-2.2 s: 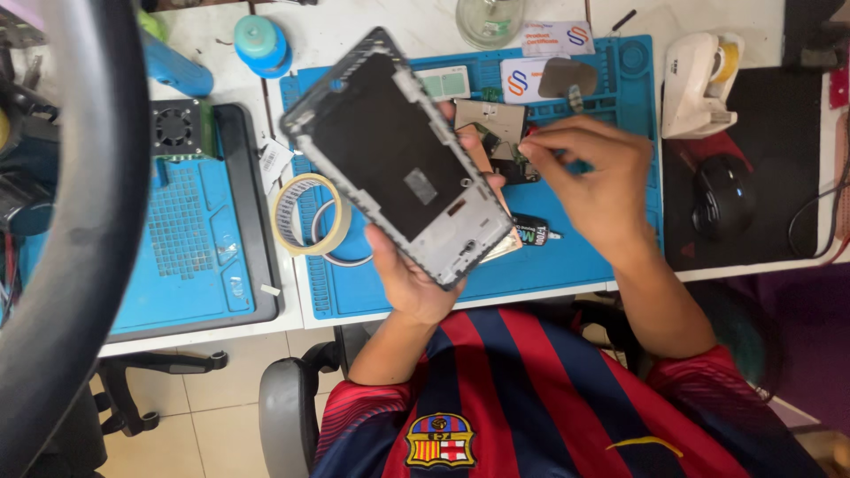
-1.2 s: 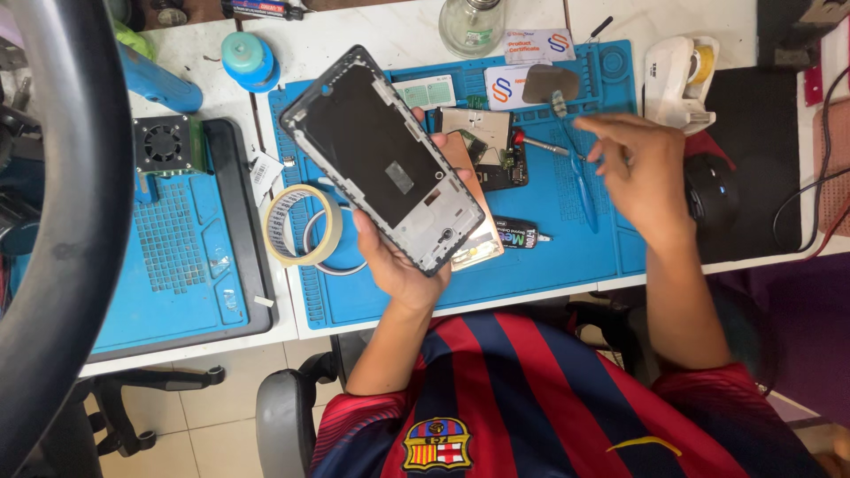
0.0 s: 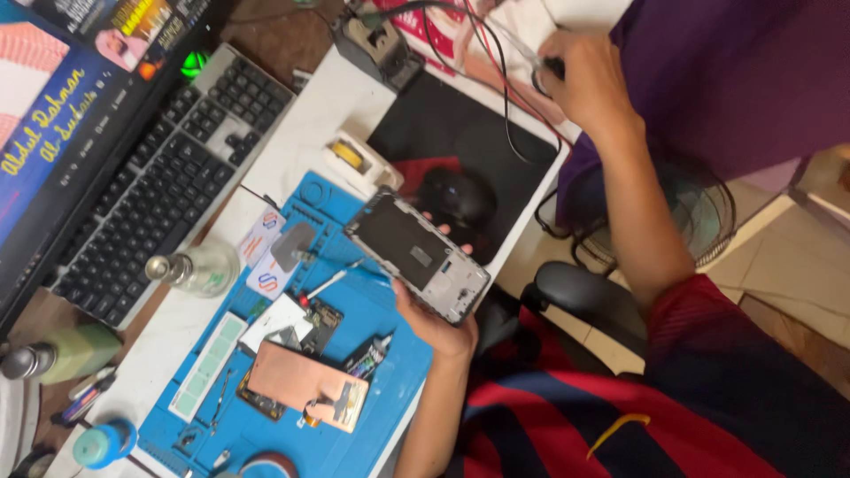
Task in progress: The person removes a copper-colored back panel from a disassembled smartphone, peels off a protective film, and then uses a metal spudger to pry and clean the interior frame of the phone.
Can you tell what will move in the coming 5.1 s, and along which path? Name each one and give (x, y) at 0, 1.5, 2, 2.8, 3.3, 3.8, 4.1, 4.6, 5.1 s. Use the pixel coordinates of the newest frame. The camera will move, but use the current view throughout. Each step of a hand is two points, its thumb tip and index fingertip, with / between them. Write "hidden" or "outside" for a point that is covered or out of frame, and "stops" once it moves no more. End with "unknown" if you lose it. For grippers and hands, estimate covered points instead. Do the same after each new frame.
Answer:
black and silver smartphone frame: (417, 256) (437, 243) (440, 243) stops
curved metal tweezers: hidden hidden hidden hidden hidden hidden hidden (502, 50) (488, 61)
crumpled white tissue: (521, 27) (496, 57) (498, 61) (490, 63) (499, 54) (488, 48) (490, 54) (494, 44) (479, 52)
left hand: (393, 279)/(404, 221) (409, 261)/(430, 211) (412, 258)/(432, 210) (412, 255)/(431, 208) (410, 256)/(430, 208) (414, 256)/(435, 207) stops
right hand: (535, 73)/(543, 50) (543, 118)/(539, 105) (555, 114)/(559, 102) (534, 150)/(528, 115) (553, 111)/(551, 103) (518, 105)/(506, 91) (542, 114)/(524, 104) (539, 116)/(546, 112) (526, 114)/(527, 94)

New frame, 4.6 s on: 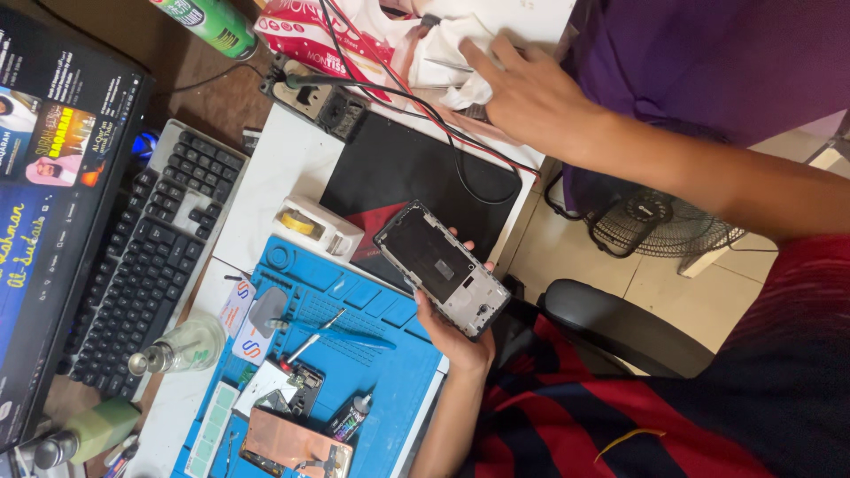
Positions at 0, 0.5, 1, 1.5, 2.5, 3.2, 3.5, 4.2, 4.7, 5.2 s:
black and silver smartphone frame: (441, 270) (439, 271) (369, 323) (295, 452) outside outside outside outside outside outside
curved metal tweezers: (458, 66) (453, 78) (474, 109) (380, 310) outside outside outside outside outside outside
crumpled white tissue: (450, 62) (445, 70) (426, 88) hidden hidden hidden hidden hidden hidden hidden
left hand: (415, 290)/(429, 236) (412, 295)/(423, 239) (351, 360)/(352, 295) outside/(279, 423) outside outside outside outside outside outside
right hand: (515, 118)/(522, 111) (508, 116)/(503, 95) (516, 97)/(517, 92) (370, 265)/(372, 286) outside outside outside outside outside (346, 465)/(339, 457)

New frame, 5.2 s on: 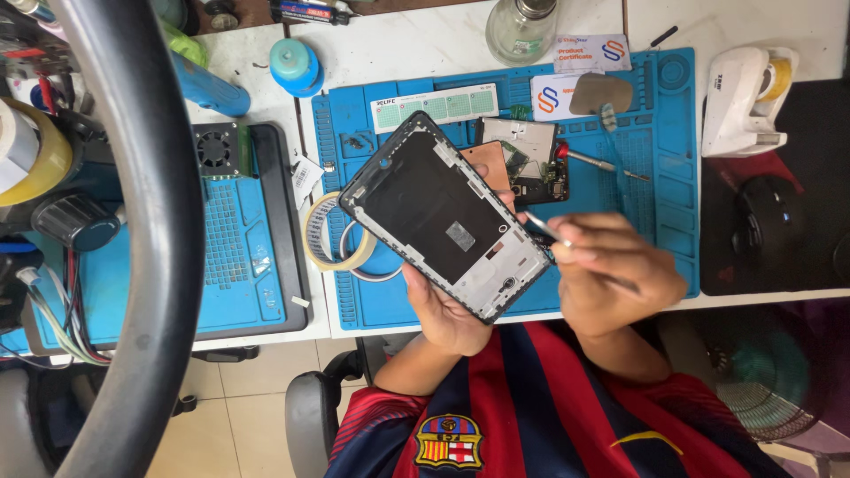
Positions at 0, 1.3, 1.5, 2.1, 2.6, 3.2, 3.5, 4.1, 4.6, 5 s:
black and silver smartphone frame: (446, 219) (435, 236) (439, 237) (454, 242) (435, 224) (436, 226) (437, 227) (456, 236) (467, 242) (472, 244)
curved metal tweezers: (578, 252) (548, 274) (546, 274) (570, 252) (582, 279) (582, 286) (578, 280) (576, 271) (578, 259) (624, 232)
left hand: (397, 262)/(454, 181) (407, 296)/(450, 208) (409, 295)/(454, 211) (412, 288)/(470, 212) (390, 272)/(439, 179) (391, 274)/(439, 183) (392, 275)/(446, 185) (416, 286)/(479, 206) (423, 284)/(472, 205) (417, 273)/(491, 200)
right hand: (554, 250)/(576, 245) (516, 261)/(529, 266) (514, 256)/(528, 260) (538, 243)/(565, 246) (549, 268)/(573, 265) (546, 270)/(573, 272) (543, 266)/(569, 269) (545, 257)/(571, 261) (545, 249)/(571, 252) (603, 225)/(628, 224)

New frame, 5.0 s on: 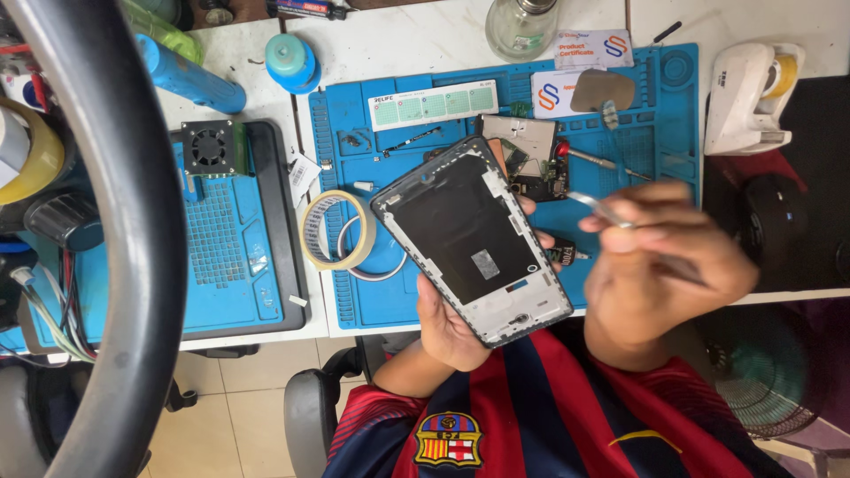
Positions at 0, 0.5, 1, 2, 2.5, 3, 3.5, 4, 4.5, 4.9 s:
black and silver smartphone frame: (471, 242) (487, 253) (492, 257) (488, 254) (490, 255) (497, 287) (494, 284) (468, 247) (452, 228) (455, 229)
curved metal tweezers: (630, 231) (603, 265) (588, 275) (589, 268) (574, 250) (633, 273) (590, 285) (524, 238) (506, 232) (519, 250)
left hand: (415, 272)/(492, 196) (432, 294)/(490, 251) (442, 305)/(493, 263) (438, 297)/(487, 258) (440, 297)/(482, 247) (448, 334)/(515, 290) (456, 335)/(524, 295) (430, 292)/(509, 243) (418, 267)/(484, 215) (417, 265)/(486, 215)
right hand: (607, 223)/(634, 223) (566, 247)/(604, 248) (557, 262)/(578, 260) (556, 257)/(578, 257) (552, 244)/(569, 241) (615, 268)/(641, 267) (560, 283)/(585, 282) (514, 241)/(523, 240) (500, 232)/(501, 225) (510, 241)/(515, 240)

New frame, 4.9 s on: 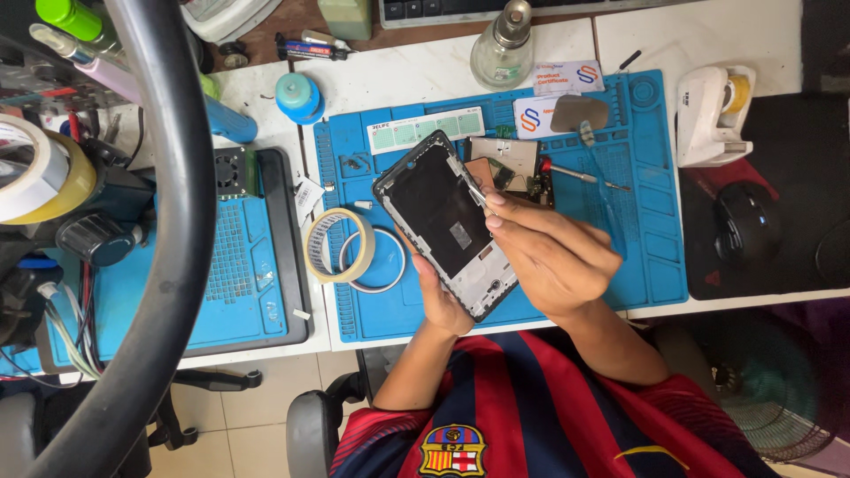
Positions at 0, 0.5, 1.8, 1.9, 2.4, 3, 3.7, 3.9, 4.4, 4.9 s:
black and silver smartphone frame: (448, 226) (448, 227) (450, 231) (447, 232) (448, 233) (443, 231) (447, 233) (450, 235) (453, 235) (463, 240)
curved metal tweezers: (501, 223) (494, 213) (488, 214) (488, 215) (489, 219) (484, 214) (492, 220) (492, 213) (501, 216) (622, 153)
left hand: (414, 258)/(476, 214) (418, 268)/(478, 219) (422, 274)/(476, 222) (419, 273)/(479, 224) (420, 274)/(483, 226) (412, 274)/(472, 223) (416, 276)/(479, 226) (420, 275)/(486, 228) (421, 277)/(483, 225) (408, 265)/(496, 210)
right hand: (493, 218)/(496, 213) (486, 217)/(484, 207) (484, 223)/(481, 212) (486, 228)/(480, 213) (482, 231)/(480, 217) (481, 231)/(476, 216) (478, 232)/(481, 220) (484, 224)/(484, 211) (490, 221)/(492, 214) (612, 157)/(598, 146)

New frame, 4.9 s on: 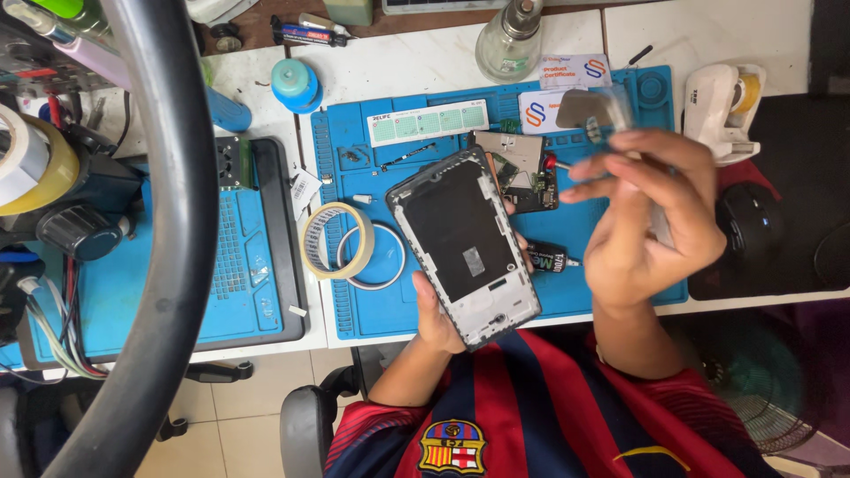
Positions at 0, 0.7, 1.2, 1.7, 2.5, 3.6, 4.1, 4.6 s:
black and silver smartphone frame: (464, 248) (481, 266) (483, 265) (472, 245) (465, 228) (466, 182) (477, 200) (462, 202)
curved metal tweezers: (635, 166) (575, 184) (579, 168) (577, 181) (573, 200) (586, 170) (629, 248) (614, 236)
left hand: (407, 276)/(498, 216) (430, 295)/(511, 241) (426, 285)/(508, 222) (406, 259)/(505, 230) (394, 240)/(493, 198) (399, 206)/(482, 139) (402, 220)/(498, 163) (395, 228)/(495, 165)
right hand: (624, 169)/(609, 158) (521, 204)/(529, 167) (528, 188)/(537, 148) (512, 222)/(533, 139) (531, 284)/(551, 146) (540, 296)/(526, 181) (578, 358)/(554, 268) (530, 310)/(566, 259)

